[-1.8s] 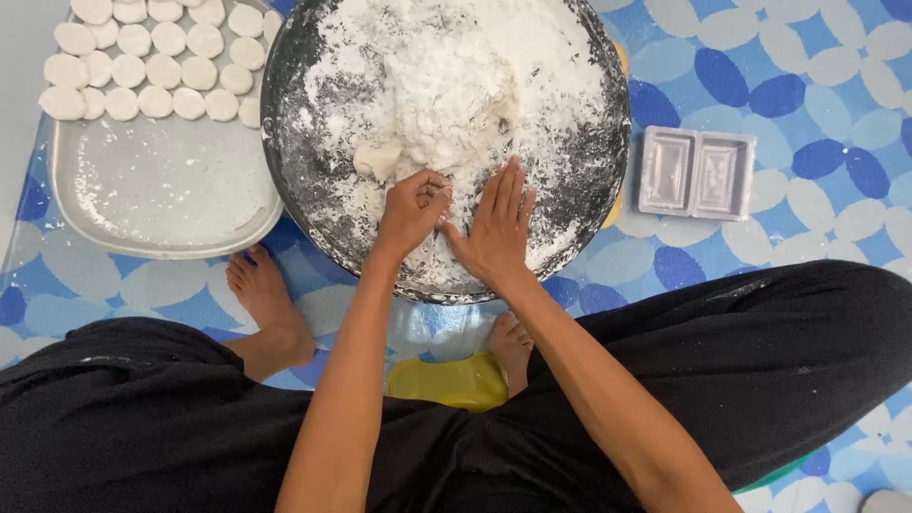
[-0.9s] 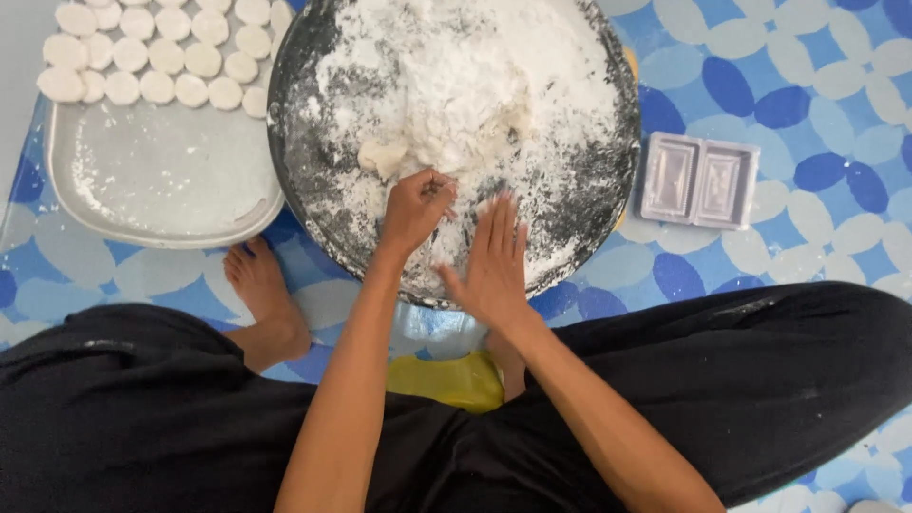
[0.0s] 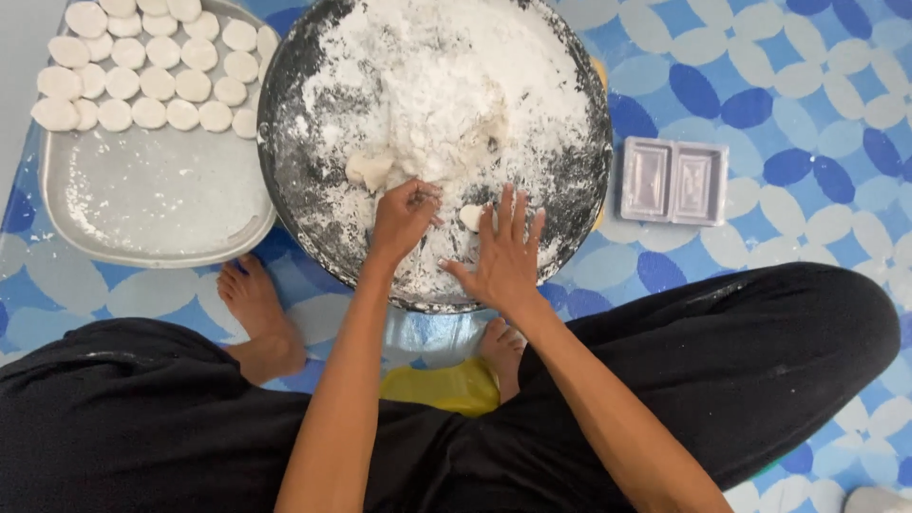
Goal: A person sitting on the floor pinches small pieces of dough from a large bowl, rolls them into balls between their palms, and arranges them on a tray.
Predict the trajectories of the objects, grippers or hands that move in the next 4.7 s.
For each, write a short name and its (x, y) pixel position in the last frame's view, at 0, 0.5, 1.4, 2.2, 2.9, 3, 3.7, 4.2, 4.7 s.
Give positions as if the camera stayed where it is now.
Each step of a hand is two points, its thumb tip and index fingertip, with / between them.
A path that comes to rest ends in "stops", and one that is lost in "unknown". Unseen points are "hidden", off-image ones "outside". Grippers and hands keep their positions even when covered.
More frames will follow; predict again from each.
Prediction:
left hand: (433, 207)/(443, 197) (430, 203)/(443, 194) (433, 201)/(441, 197) (433, 198)/(438, 197) (434, 200)/(440, 201) (435, 198)/(439, 199) (424, 191)/(436, 197) (425, 193)/(436, 197) (429, 197)/(439, 199)
right hand: (443, 259)/(489, 210) (445, 260)/(483, 207) (436, 282)/(476, 224) (446, 237)/(478, 191) (429, 236)/(475, 185) (431, 248)/(459, 196) (437, 263)/(442, 209) (484, 287)/(467, 239) (512, 283)/(496, 234)

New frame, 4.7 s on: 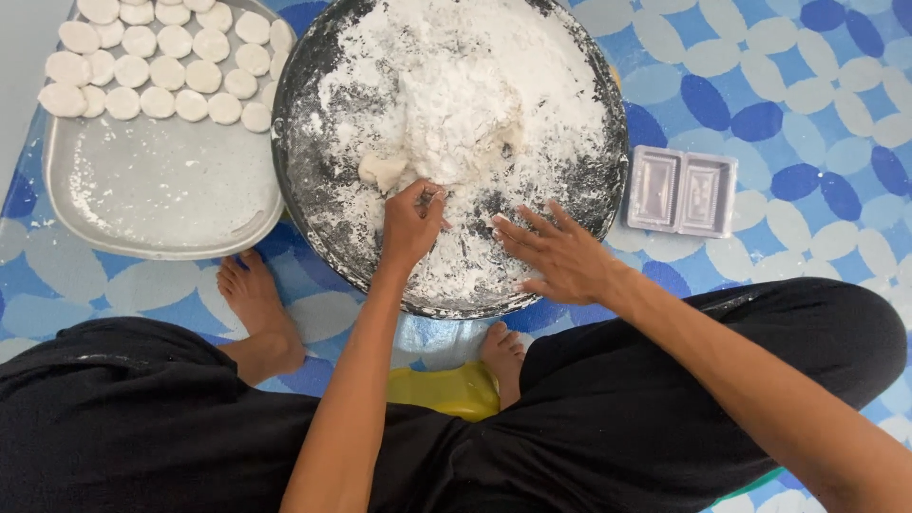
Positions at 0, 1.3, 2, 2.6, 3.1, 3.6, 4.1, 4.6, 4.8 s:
small white dough piece: hidden hidden hidden hidden hidden (505, 216) (565, 190) (544, 208) (536, 215)
left hand: (438, 197)/(448, 200) (440, 197)/(444, 192) (434, 190)/(439, 199) (445, 185)/(448, 189) (433, 174)/(445, 190) (454, 196)/(459, 189) (537, 291)/(530, 276) (497, 328)/(493, 312) (492, 263)/(487, 256)
right hand: (518, 287)/(503, 237) (466, 202)/(502, 167) (451, 249)/(482, 202) (454, 220)/(483, 178) (475, 273)/(474, 230) (506, 220)/(507, 193) (588, 162)/(559, 155) (567, 145)/(546, 171) (531, 183)/(547, 149)

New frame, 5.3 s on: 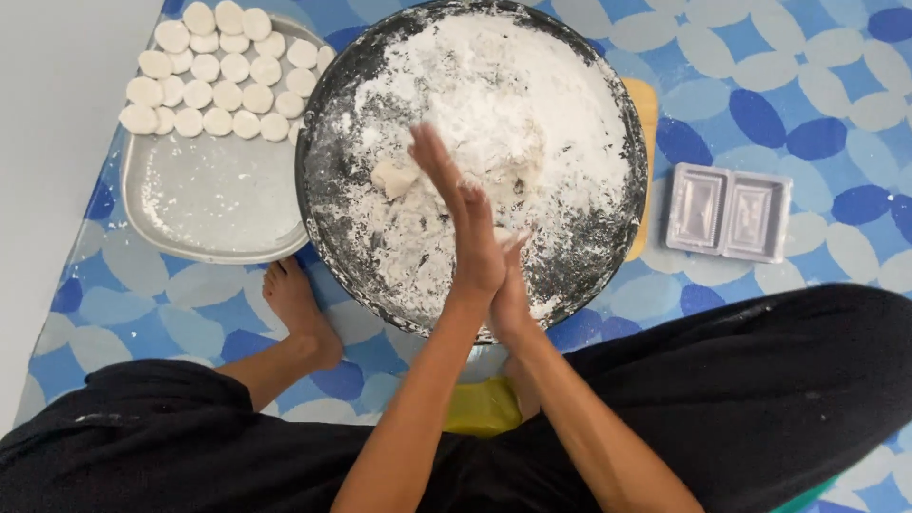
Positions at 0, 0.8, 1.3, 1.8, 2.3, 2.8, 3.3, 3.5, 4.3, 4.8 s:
small white dough piece: (502, 238) (480, 225) (448, 233) (475, 244) (503, 256) hidden hidden hidden (461, 284) (487, 294)
left hand: (465, 193)/(426, 124) (461, 203)/(467, 190) (416, 181)/(444, 150) (478, 198)/(494, 161) (461, 190)/(500, 151) (534, 258)/(536, 182) (548, 281)/(522, 192) (521, 269)/(505, 172) (394, 203)/(407, 129) (411, 227)/(427, 143)
right hand: (516, 244)/(481, 228) (483, 240)/(489, 216) (451, 257)/(458, 229) (486, 293)/(541, 226) (590, 233)/(574, 155) (604, 206)/(565, 128) (604, 195)/(556, 127) (584, 213)/(527, 125) (499, 288)/(451, 188) (503, 272)/(481, 173)

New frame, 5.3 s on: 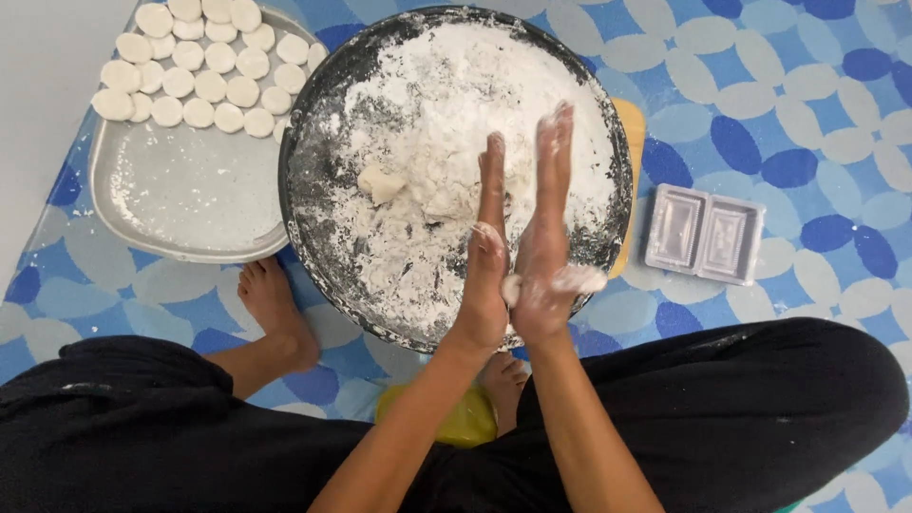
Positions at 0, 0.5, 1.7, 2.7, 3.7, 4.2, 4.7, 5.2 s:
small white dough piece: (512, 289) hidden (519, 289) (517, 290) (561, 306) (564, 305) (568, 305) hidden
left hand: (472, 246)/(480, 150) (538, 228)/(567, 174) (494, 230)/(500, 145) (455, 210)/(478, 136) (525, 292)/(533, 139) (589, 329)/(572, 153) (543, 315)/(537, 161) (525, 307)/(519, 126)
right hand: (573, 273)/(554, 122) (674, 272)/(645, 114) (523, 273)/(544, 159) (474, 245)/(506, 169) (615, 318)/(588, 126) (666, 384)/(648, 188) (607, 317)/(611, 128) (587, 393)/(609, 202)

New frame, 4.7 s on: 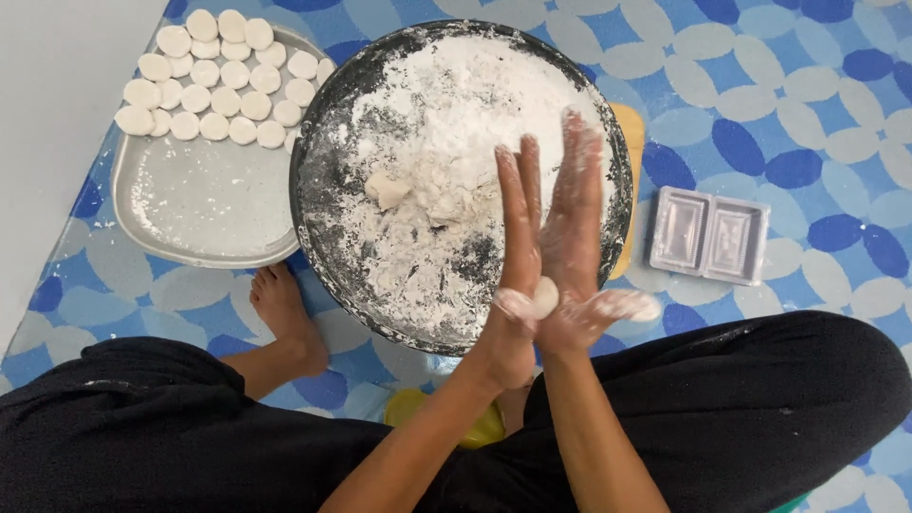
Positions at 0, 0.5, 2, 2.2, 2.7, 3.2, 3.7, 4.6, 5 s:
small white dough piece: (543, 296) hidden (499, 301) (517, 294) (559, 277) hidden hidden (486, 247) (493, 246)
left hand: (513, 302)/(511, 160) (497, 296)/(494, 129) (419, 225)/(470, 135) (505, 237)/(499, 130) (550, 290)/(577, 153) (563, 279)/(556, 156) (509, 247)/(553, 147) (412, 200)/(460, 128) (436, 212)/(438, 127)
right hand: (582, 307)/(583, 130) (566, 383)/(584, 199) (583, 349)/(571, 155) (615, 356)/(602, 173) (652, 283)/(637, 126) (531, 249)/(579, 106) (554, 248)/(569, 115) (494, 273)/(501, 226) (493, 268)/(509, 218)

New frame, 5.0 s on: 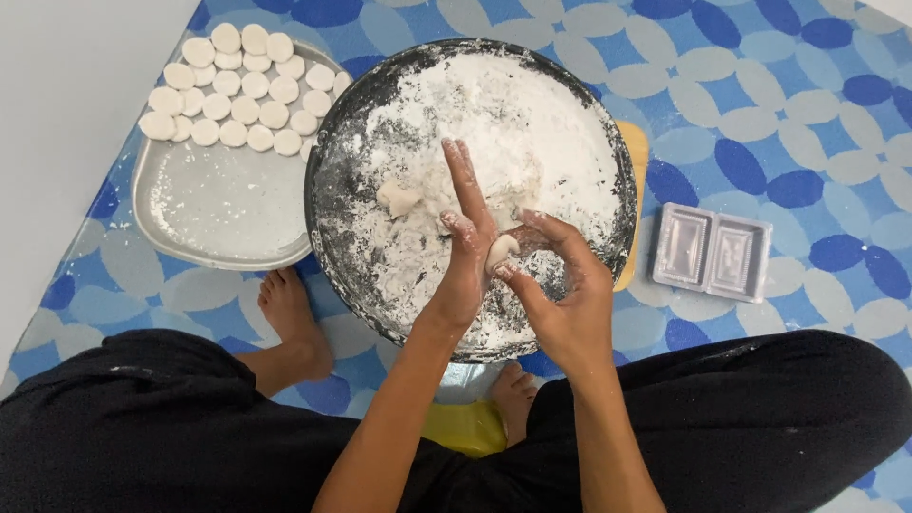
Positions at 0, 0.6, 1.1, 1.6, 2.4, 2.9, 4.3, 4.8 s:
small white dough piece: (502, 255) (511, 228) (500, 263) (517, 268) (587, 300) (585, 293) (580, 280) (556, 275)
left hand: (449, 221)/(451, 140) (433, 204)/(483, 165) (459, 181)/(525, 148) (488, 207)/(545, 158) (583, 307)/(594, 292) (591, 310)/(601, 294) (579, 289)/(581, 291) (548, 272)/(555, 272)
right hand: (501, 277)/(518, 228) (531, 239)/(526, 220) (550, 284)/(546, 240) (517, 296)/(567, 217) (538, 290)/(570, 218) (549, 291)/(562, 229) (535, 257)/(561, 200) (509, 259)/(550, 172)

